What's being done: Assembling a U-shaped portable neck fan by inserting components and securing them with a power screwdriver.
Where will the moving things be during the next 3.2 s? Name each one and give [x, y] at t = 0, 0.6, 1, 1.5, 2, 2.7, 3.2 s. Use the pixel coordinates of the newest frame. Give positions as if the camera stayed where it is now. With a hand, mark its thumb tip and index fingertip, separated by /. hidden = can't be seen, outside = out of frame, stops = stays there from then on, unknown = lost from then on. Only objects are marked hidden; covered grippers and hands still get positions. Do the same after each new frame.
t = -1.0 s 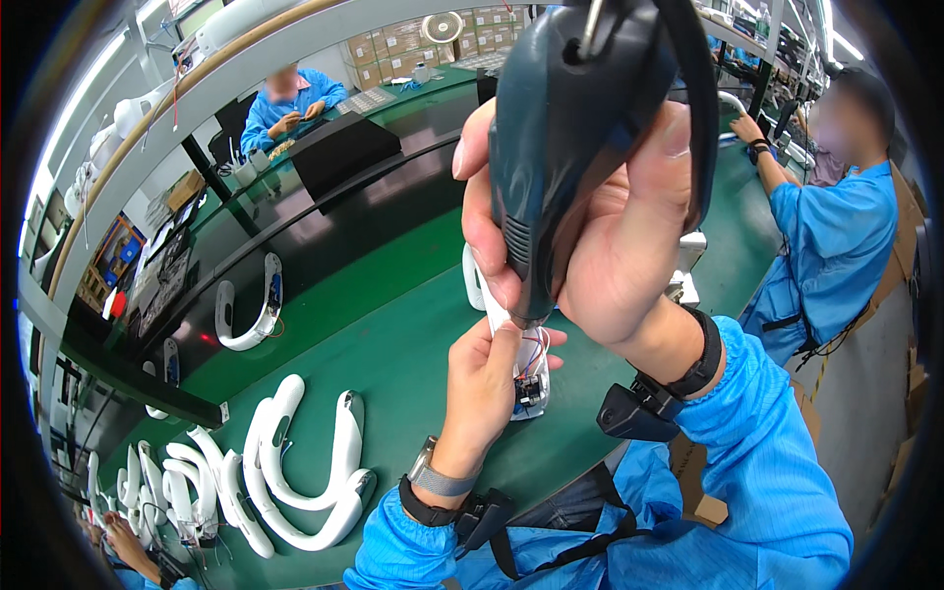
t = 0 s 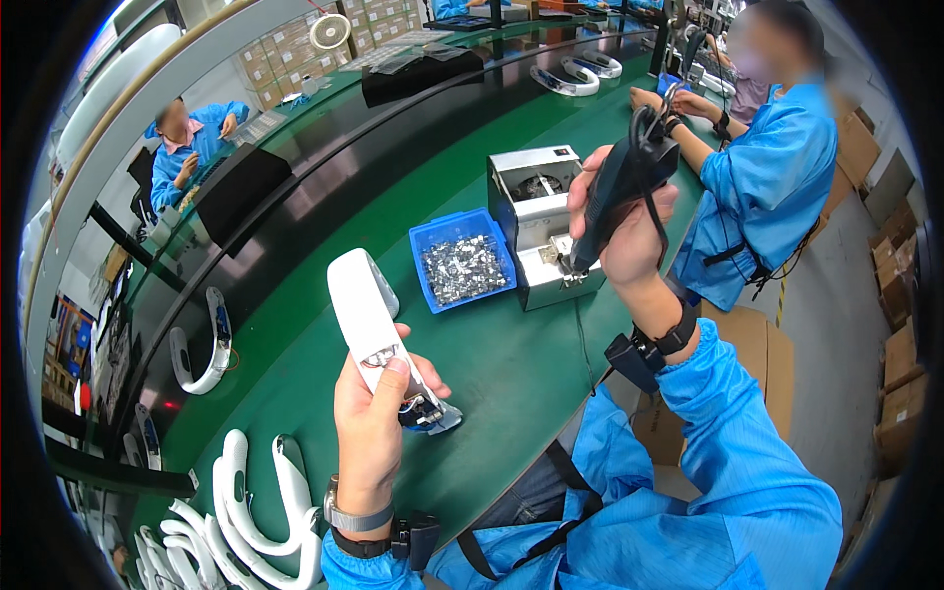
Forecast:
white U-shaped neck fan: [376, 336] [383, 342] [390, 342] [386, 334] [387, 338] [388, 344] [353, 348]
dark power screwdriver: [619, 189] [608, 185] [498, 92] [358, 162] [373, 158] [256, 221] [466, 128]
left hand: [396, 355]/[403, 332] [406, 351]/[413, 324] [413, 358]/[417, 327] [418, 356]/[424, 326] unknown
right hand: [683, 189]/[585, 161] [663, 143]/[572, 148] [770, 39]/[337, 34] [616, 17]/[259, 137] [620, 19]/[279, 123] [368, 44]/[222, 246] [479, 97]/[489, 38]

